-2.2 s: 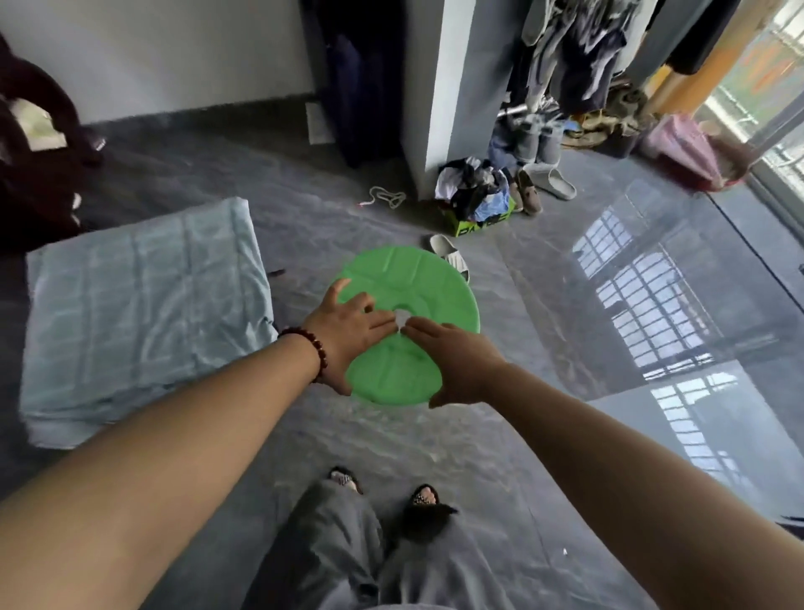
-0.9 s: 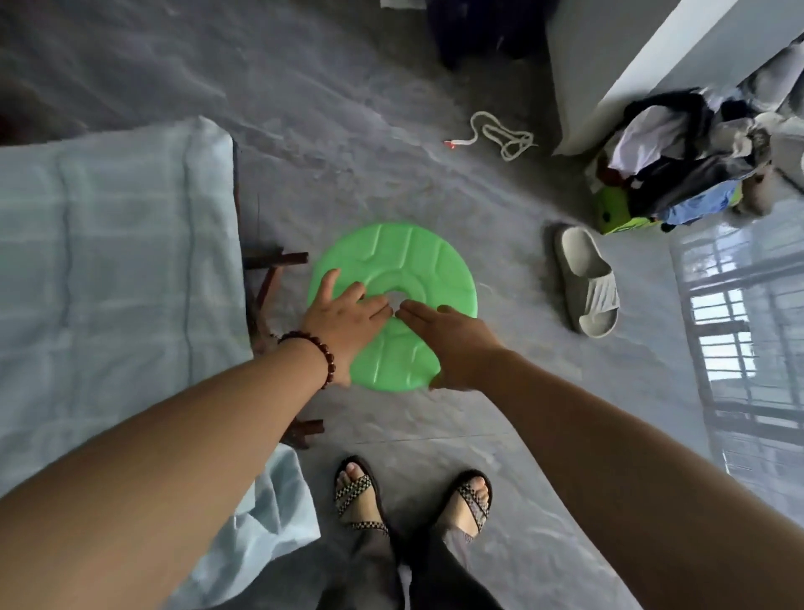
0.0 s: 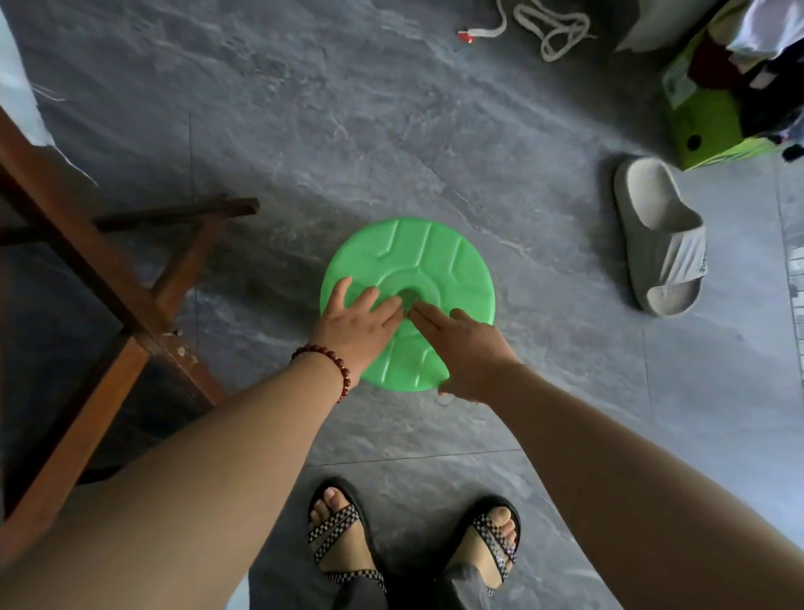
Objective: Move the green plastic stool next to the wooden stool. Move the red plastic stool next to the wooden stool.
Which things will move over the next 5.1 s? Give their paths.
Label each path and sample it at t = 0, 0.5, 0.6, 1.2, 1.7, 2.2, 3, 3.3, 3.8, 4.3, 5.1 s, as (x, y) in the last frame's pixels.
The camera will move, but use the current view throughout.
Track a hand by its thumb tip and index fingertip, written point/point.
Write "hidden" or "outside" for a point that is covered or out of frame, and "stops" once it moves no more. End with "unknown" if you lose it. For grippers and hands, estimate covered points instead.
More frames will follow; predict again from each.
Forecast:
left hand: (361, 359)/(402, 298) (418, 349)/(422, 262) (431, 328)/(427, 235) unknown
right hand: (442, 384)/(410, 300) (427, 353)/(431, 277) (436, 323)/(453, 255) unknown

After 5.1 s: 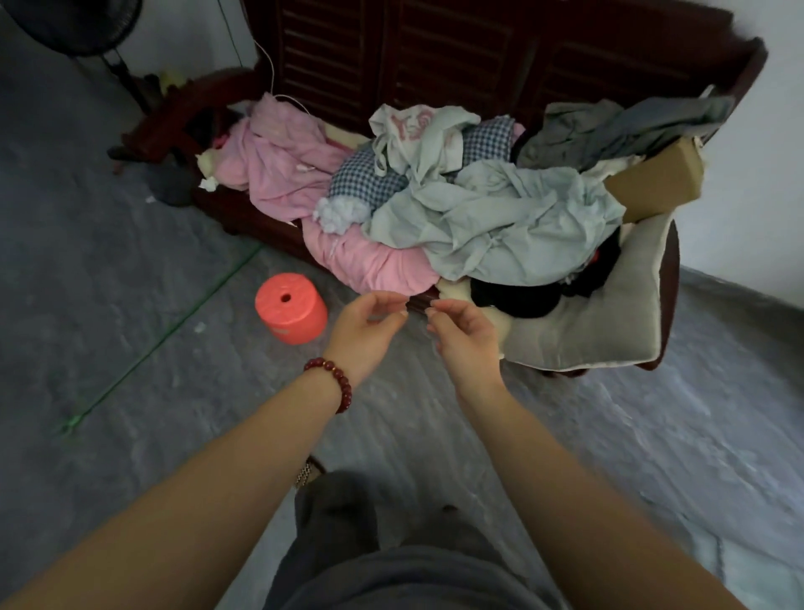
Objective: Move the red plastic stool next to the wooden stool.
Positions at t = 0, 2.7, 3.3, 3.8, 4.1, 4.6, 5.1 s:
red plastic stool: (290, 307) (297, 296) (365, 322) (444, 368) (495, 426) (553, 513) (591, 551)
left hand: (402, 312)/(407, 298) (285, 291)/(294, 295) (351, 317)/(363, 321) (432, 366)/(446, 372) (483, 424)/(493, 428) (534, 509)/(551, 516) (572, 538)/(589, 552)
right hand: (427, 312)/(431, 308) (288, 291)/(297, 290) (348, 324)/(367, 321) (427, 375)/(448, 369) (477, 434)/(497, 432) (530, 515)/(554, 522) (566, 547)/(592, 558)

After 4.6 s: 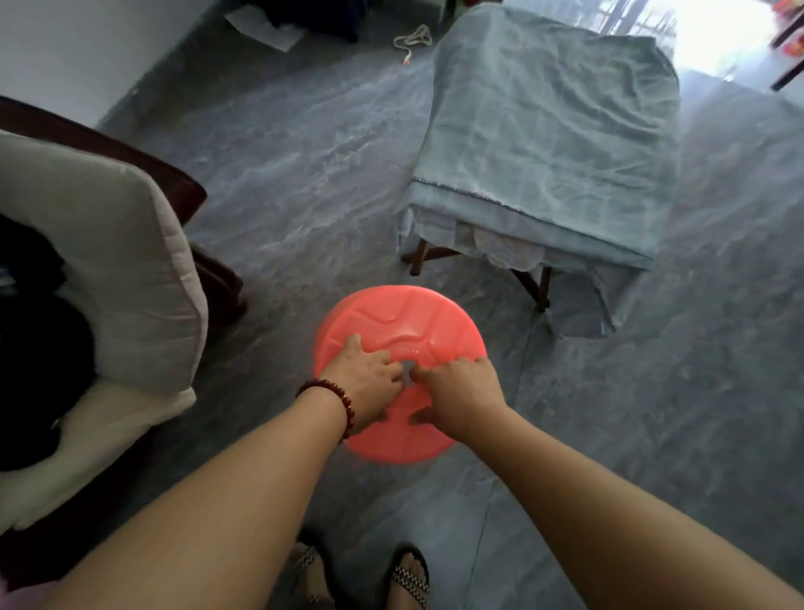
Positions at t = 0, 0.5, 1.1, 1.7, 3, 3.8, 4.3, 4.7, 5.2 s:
red plastic stool: (401, 372) (436, 344) (474, 348) (460, 374) (454, 390) (456, 379) stops
left hand: (397, 408)/(405, 376) (431, 358)/(443, 332) (484, 350)/(493, 334) (464, 375)/(481, 363) (472, 370)/(474, 328) (590, 216)/(584, 159) outside unknown
right hand: (407, 412)/(412, 372) (442, 365)/(449, 328) (496, 355)/(495, 330) (475, 381)/(472, 359) (472, 373)/(493, 342) (583, 259)/(612, 232) outside unknown

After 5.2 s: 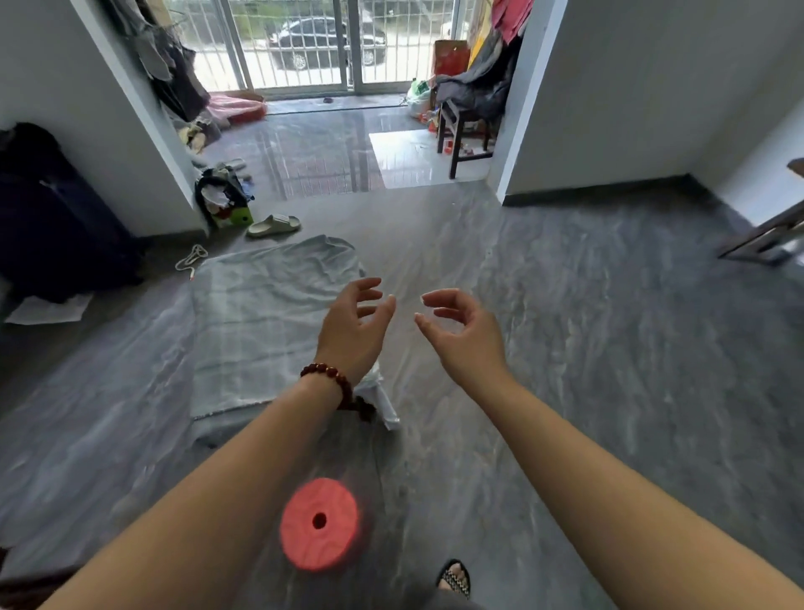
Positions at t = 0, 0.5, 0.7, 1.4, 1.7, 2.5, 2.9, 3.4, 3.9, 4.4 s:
left hand: (392, 292)/(380, 276) (466, 228)/(460, 217) (460, 185)/(456, 178) (397, 97)/(396, 89) (377, 81)/(374, 74) (288, 90)/(286, 85) (268, 140)/(265, 136) (279, 231)/(275, 227) (289, 262)/(270, 262) (280, 259)/(261, 261)
right hand: (415, 310)/(423, 297) (485, 233)/(491, 228) (476, 183)/(478, 180) (416, 92)/(417, 90) (395, 73)/(395, 69) (296, 91)/(295, 86) (270, 137)/(268, 131) (280, 222)/(278, 223) (294, 255)/(283, 248) (286, 253)/(275, 247)

